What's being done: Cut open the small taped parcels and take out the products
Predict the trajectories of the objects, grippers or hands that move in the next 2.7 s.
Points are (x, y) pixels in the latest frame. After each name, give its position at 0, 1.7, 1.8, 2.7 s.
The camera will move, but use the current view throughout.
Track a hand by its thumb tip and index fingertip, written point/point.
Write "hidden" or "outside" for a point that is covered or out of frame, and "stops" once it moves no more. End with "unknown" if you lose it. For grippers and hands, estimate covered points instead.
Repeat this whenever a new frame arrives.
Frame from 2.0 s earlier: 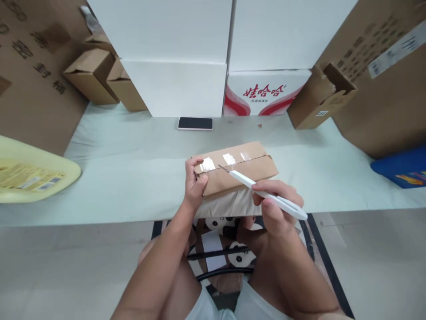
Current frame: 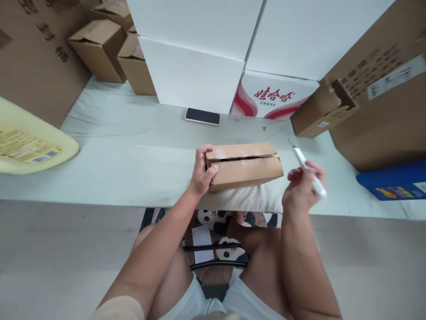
white utility knife: (308, 170) (270, 153) stops
small taped cardboard parcel: (244, 166) (237, 187) (235, 188) (230, 191)
yellow product box: hidden (234, 177) (233, 177) (220, 176)
left hand: (215, 166)/(212, 149) (205, 172)/(193, 176) (205, 172)/(195, 177) (205, 169)/(205, 173)
right hand: (306, 169)/(302, 165) (245, 179)/(255, 184) unknown

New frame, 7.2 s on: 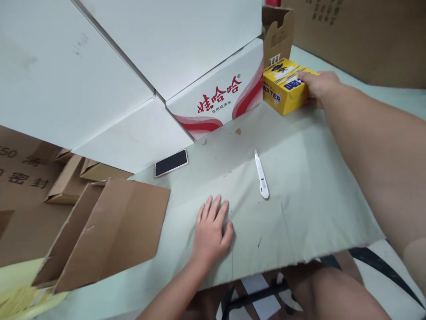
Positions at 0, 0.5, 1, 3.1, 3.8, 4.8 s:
small taped cardboard parcel: (106, 233) (106, 233) (106, 233) hidden (287, 60) (287, 60)
yellow product box: (288, 86) (276, 88) (253, 93) hidden hidden hidden
small taped cardboard parcel: (100, 171) (100, 171) (100, 171) (100, 171) (100, 171) (91, 186)
left hand: (226, 223)/(227, 203) (225, 225)/(227, 204) (233, 227)/(230, 207) (232, 226)/(229, 204) (180, 254)/(192, 254) (155, 284)/(161, 278)

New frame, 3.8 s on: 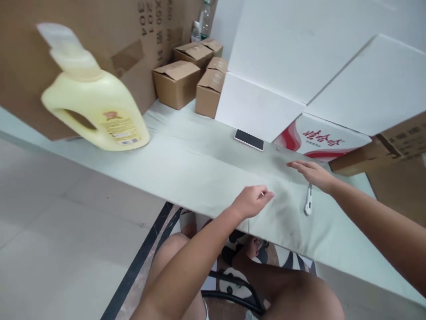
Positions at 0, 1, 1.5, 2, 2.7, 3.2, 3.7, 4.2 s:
white utility knife: (309, 199) (309, 199) (309, 199) (331, 209) (405, 240) (344, 228) (347, 230) (350, 228)
small taped cardboard parcel: (210, 92) (201, 96) (228, 155) (278, 189) (301, 205) (308, 205) (307, 207) (303, 206)
left hand: (269, 193)/(268, 200) (235, 196)/(242, 196) (191, 154)/(192, 149) (251, 168)/(250, 160) (276, 194)/(276, 178) (277, 197)/(280, 183) (278, 198)/(280, 183) (277, 196)/(276, 180)
right hand: (290, 163)/(285, 167) (199, 101)/(202, 97) (251, 179)/(250, 164) unknown

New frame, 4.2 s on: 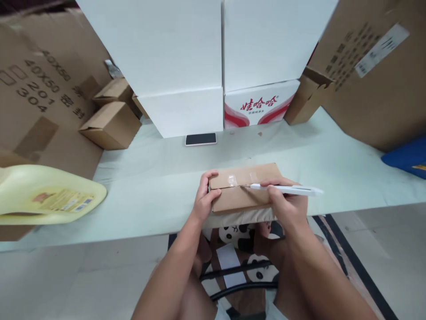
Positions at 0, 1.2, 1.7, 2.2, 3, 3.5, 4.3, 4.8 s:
white utility knife: (283, 188) (286, 189) (290, 188) (325, 185) (296, 174) (298, 172) hidden hidden
small taped cardboard parcel: (245, 187) (248, 186) (249, 185) (254, 186) (243, 177) (238, 176) (240, 179) (247, 179)
left hand: (218, 191)/(217, 174) (218, 188)/(217, 173) (218, 190)/(215, 172) (219, 188)/(215, 173) (217, 176)/(214, 177) (214, 179)/(209, 181) (200, 181)/(218, 183) (210, 185)/(210, 184)
right hand: (267, 186)/(259, 188) (266, 187)/(258, 187) (271, 184)/(264, 184) (304, 181)/(298, 181) (286, 172)/(284, 164) (291, 168)/(289, 161) (283, 181)/(258, 178) (276, 166)/(276, 169)

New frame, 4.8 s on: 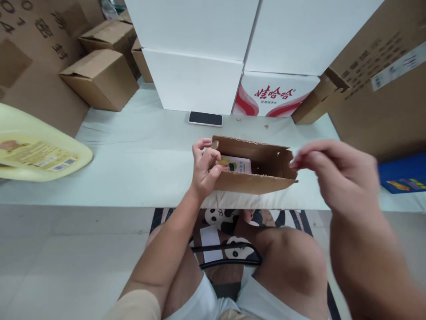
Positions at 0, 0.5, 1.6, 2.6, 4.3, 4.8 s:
small taped cardboard parcel: (253, 166) (249, 170) (180, 132) (161, 133) stops
pink product box: (234, 165) (233, 163) (311, 142) (237, 155) hidden (310, 108)
left hand: (221, 165)/(217, 165) (220, 168)/(213, 164) (160, 149)/(148, 153) (237, 154)/(226, 148) (225, 162)/(226, 155) (229, 164)/(231, 156)
right hand: (297, 155)/(293, 158) (230, 169)/(241, 166) (321, 143)/(316, 137) (241, 169)/(246, 150) unknown

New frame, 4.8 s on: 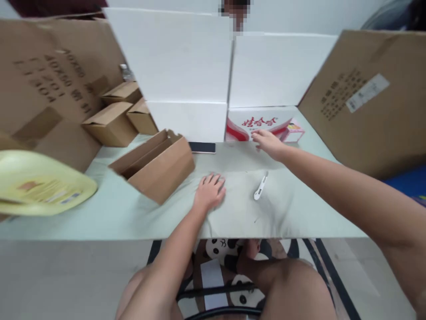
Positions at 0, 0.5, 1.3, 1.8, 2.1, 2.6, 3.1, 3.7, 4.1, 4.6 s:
small taped cardboard parcel: (154, 166) (156, 175) (338, 157) (308, 132) (299, 130) stops
small taped cardboard parcel: (142, 116) (142, 116) (142, 116) (142, 116) (142, 116) (142, 116) (138, 119) (145, 121) (149, 157) (215, 197)
left hand: (224, 188)/(226, 180) (223, 190)/(223, 183) (220, 185)/(223, 178) (219, 184)/(222, 178) (219, 184)/(222, 178) (193, 192)/(208, 189) (160, 186)/(174, 196) (145, 190)/(149, 204) (108, 192)/(118, 187) (181, 188)/(185, 171)
right hand: (250, 135)/(249, 136) (169, 154)/(173, 146) (376, 175)/(389, 170) (331, 137)/(326, 132) (291, 140)/(276, 148) (240, 155)/(236, 165) (127, 132)/(129, 124) (138, 131)/(138, 118) (168, 173)/(158, 163) (251, 187)/(254, 181)

